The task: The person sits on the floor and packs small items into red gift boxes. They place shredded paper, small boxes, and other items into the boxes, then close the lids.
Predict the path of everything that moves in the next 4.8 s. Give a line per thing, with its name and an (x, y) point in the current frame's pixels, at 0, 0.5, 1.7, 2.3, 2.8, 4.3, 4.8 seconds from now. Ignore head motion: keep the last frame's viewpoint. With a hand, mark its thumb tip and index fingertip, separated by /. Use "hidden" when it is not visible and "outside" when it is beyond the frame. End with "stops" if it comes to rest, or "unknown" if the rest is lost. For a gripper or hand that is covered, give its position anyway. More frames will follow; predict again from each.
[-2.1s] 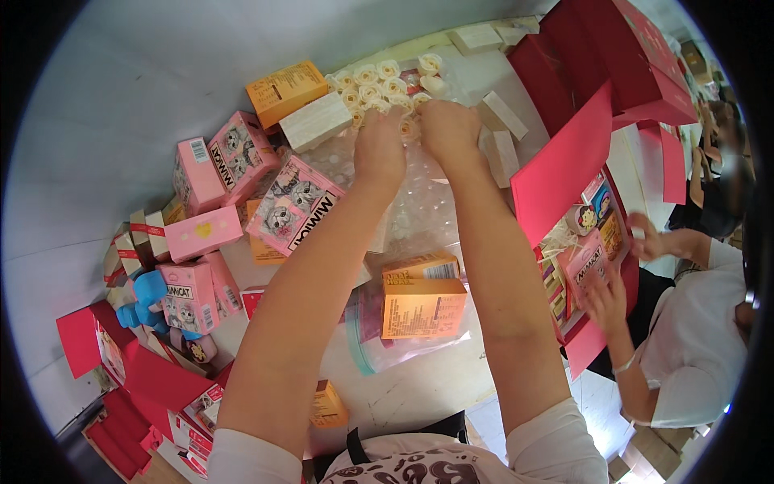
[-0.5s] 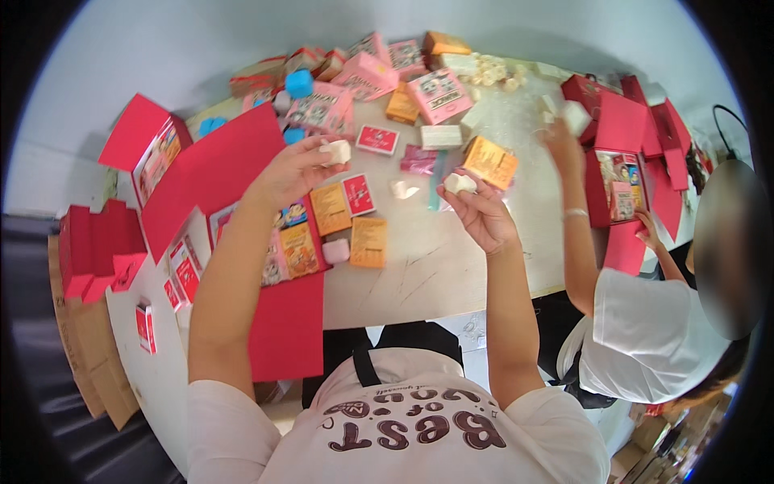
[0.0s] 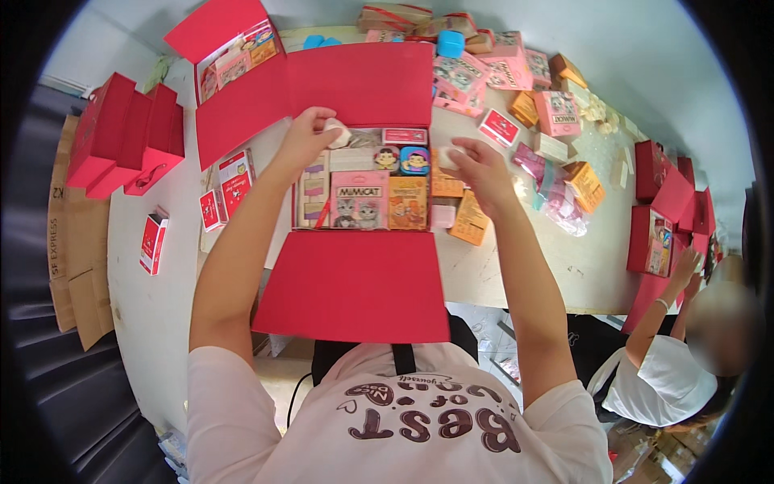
cream soap rose: (337, 134) (362, 140) (354, 139) stops
cream soap rose: (450, 157) (373, 141) stops
left hand: (338, 129)/(337, 121) (362, 146)/(366, 132) (237, 200)/(243, 187) (340, 212)/(342, 197) (411, 239)/(414, 209) (251, 222)/(258, 190) (296, 259)/(300, 249)
right hand: (453, 149)/(450, 145) (382, 145)/(379, 138) (528, 230)/(526, 218) (490, 270)/(478, 263) (505, 318)/(491, 310) (485, 257)/(489, 227) (478, 94)/(443, 107)

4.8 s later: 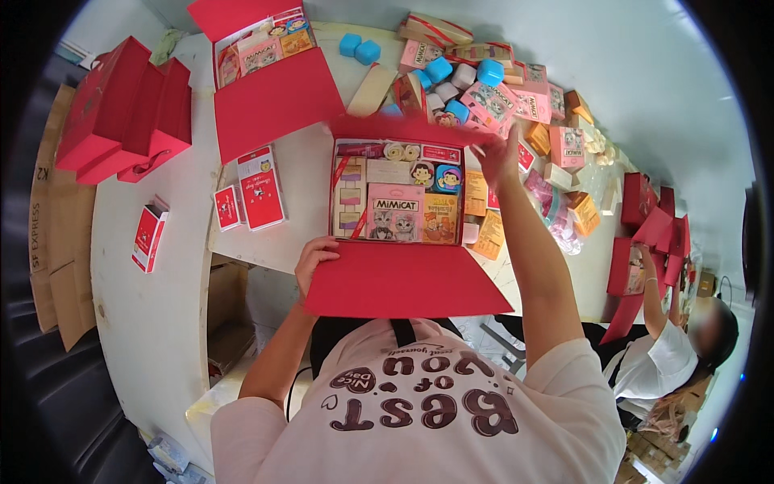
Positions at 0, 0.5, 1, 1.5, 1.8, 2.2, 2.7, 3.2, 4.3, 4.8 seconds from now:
red floral gift box: (397, 194) (395, 193) (395, 193) (400, 185) (349, 202) (162, 308) (149, 320) stops
red floral gift box: (103, 103) (103, 103) (103, 103) (103, 103) (103, 103) (103, 103) (99, 104) (102, 90) (376, 239) (368, 212)
left hand: (336, 267)/(336, 256) (333, 237)/(333, 236) (339, 188)/(332, 179) (355, 186)/(355, 182) (281, 246)/(283, 226) (156, 362)/(156, 344) (157, 372)/(155, 385) (95, 280)/(87, 276) (340, 277)/(326, 218) (311, 222)/(303, 186)
right hand: (512, 125)/(478, 131) (514, 120)/(492, 126) (478, 135)/(472, 123) (460, 197)/(460, 188) (443, 200)/(430, 181) (328, 181)/(332, 155) (105, 97)/(133, 90) (107, 88)/(149, 46) (410, 279)/(395, 262) (414, 233)/(428, 185)

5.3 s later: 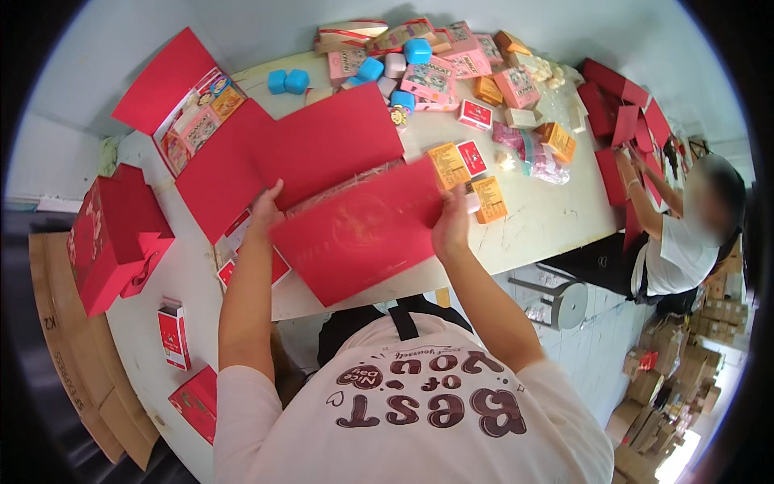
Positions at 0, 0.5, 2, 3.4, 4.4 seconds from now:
red floral gift box: (351, 218) (364, 219) stops
long candy box with red ribbon: hidden hidden hidden (455, 52) (326, 215)
pink Mimicat box: (428, 80) (428, 80) (428, 80) (428, 80) (436, 110)
small red and white box: (227, 273) (227, 273) (229, 288) (230, 297) (230, 297)
left hand: (278, 178)/(286, 176) (277, 168)/(269, 180) (280, 261)/(242, 256) (289, 219)/(277, 213) (354, 233)/(339, 207)
right hand: (459, 185)/(434, 186) (462, 317)/(440, 276) (439, 110)/(461, 84) (472, 67)/(470, 32) (438, 135)/(433, 83)

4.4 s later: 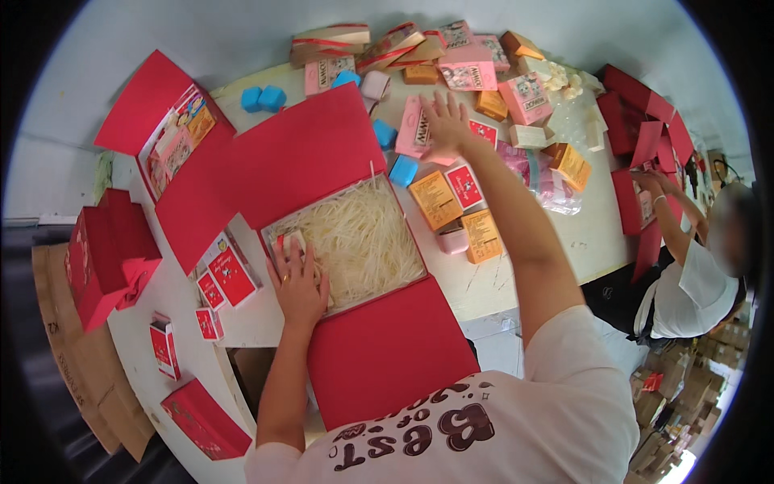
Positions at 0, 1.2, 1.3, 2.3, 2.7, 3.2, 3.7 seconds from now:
long candy box with red ribbon: (291, 254) (294, 275) stops
pink Mimicat box: (426, 128) (351, 268) (352, 267) (329, 269) (326, 268) (354, 271) (332, 276)
orange snack box: (483, 236) (476, 236) (476, 235) (381, 261) (376, 257) (385, 254) (395, 256)
left hand: (326, 270)/(309, 243) (349, 282)/(340, 249) (351, 282)/(340, 249) (376, 252)/(360, 225) (361, 256)/(346, 230) (359, 254)/(344, 235) (383, 264)/(378, 240)
right hand: (426, 158)/(422, 96) (475, 250)/(493, 217) (474, 254)/(493, 220) (390, 292)/(375, 228) (384, 288)/(364, 226) (388, 284)/(366, 235) (407, 180)/(408, 151)

